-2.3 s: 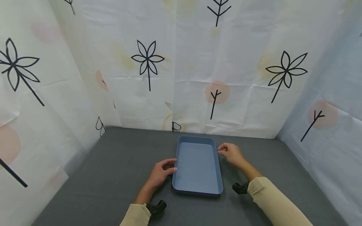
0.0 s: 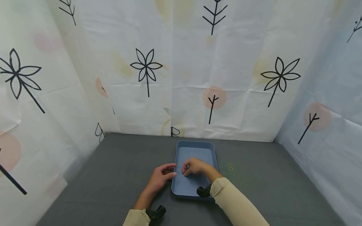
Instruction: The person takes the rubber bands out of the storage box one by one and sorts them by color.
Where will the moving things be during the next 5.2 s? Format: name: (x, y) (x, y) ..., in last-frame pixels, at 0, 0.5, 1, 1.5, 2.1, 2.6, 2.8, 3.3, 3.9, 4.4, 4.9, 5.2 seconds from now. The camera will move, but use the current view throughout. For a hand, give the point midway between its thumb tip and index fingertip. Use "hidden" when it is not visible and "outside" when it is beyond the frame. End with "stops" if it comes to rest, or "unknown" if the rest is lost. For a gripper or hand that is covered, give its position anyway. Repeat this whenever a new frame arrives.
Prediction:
yellow rubber band: (184, 175) (184, 175) (186, 175) (187, 173) (195, 169) (207, 166) (212, 166) (221, 168) (230, 171) (232, 173) stops
right hand: (184, 176) (185, 176) (186, 175) (187, 174) (196, 170) (208, 165) (212, 166) (222, 168) (231, 172) stops

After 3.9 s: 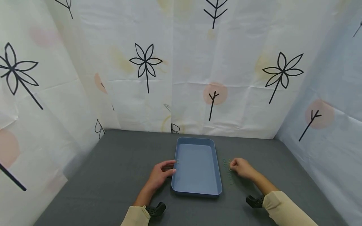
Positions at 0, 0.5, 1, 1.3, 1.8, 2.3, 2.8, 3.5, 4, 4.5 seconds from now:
right hand: (231, 169) (233, 170) (233, 171) (233, 170) (234, 166) (229, 156) (218, 149) (200, 149) (188, 155) (179, 157)

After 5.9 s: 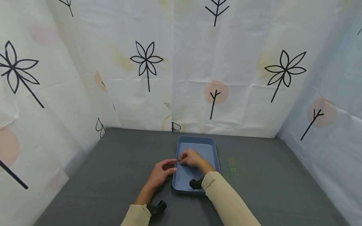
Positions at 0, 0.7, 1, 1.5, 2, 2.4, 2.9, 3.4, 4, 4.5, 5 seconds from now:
yellow rubber band: (179, 161) (180, 163) (180, 164) (180, 163) (180, 163) (181, 164) (181, 164) (185, 164) (195, 161) (205, 160) (218, 164)
right hand: (179, 163) (180, 165) (180, 165) (180, 165) (180, 165) (180, 165) (181, 165) (185, 164) (195, 161) (206, 160) (219, 164)

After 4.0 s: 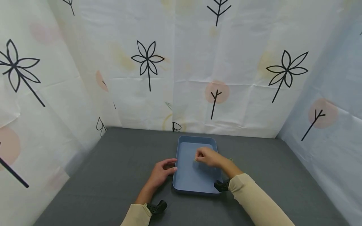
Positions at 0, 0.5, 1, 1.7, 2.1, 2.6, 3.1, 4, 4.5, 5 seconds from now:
yellow rubber band: (196, 161) (206, 160) (219, 164) (231, 169) (234, 172) (236, 174) stops
right hand: (196, 161) (207, 160) (220, 164) (232, 169) (235, 172) (236, 174) stops

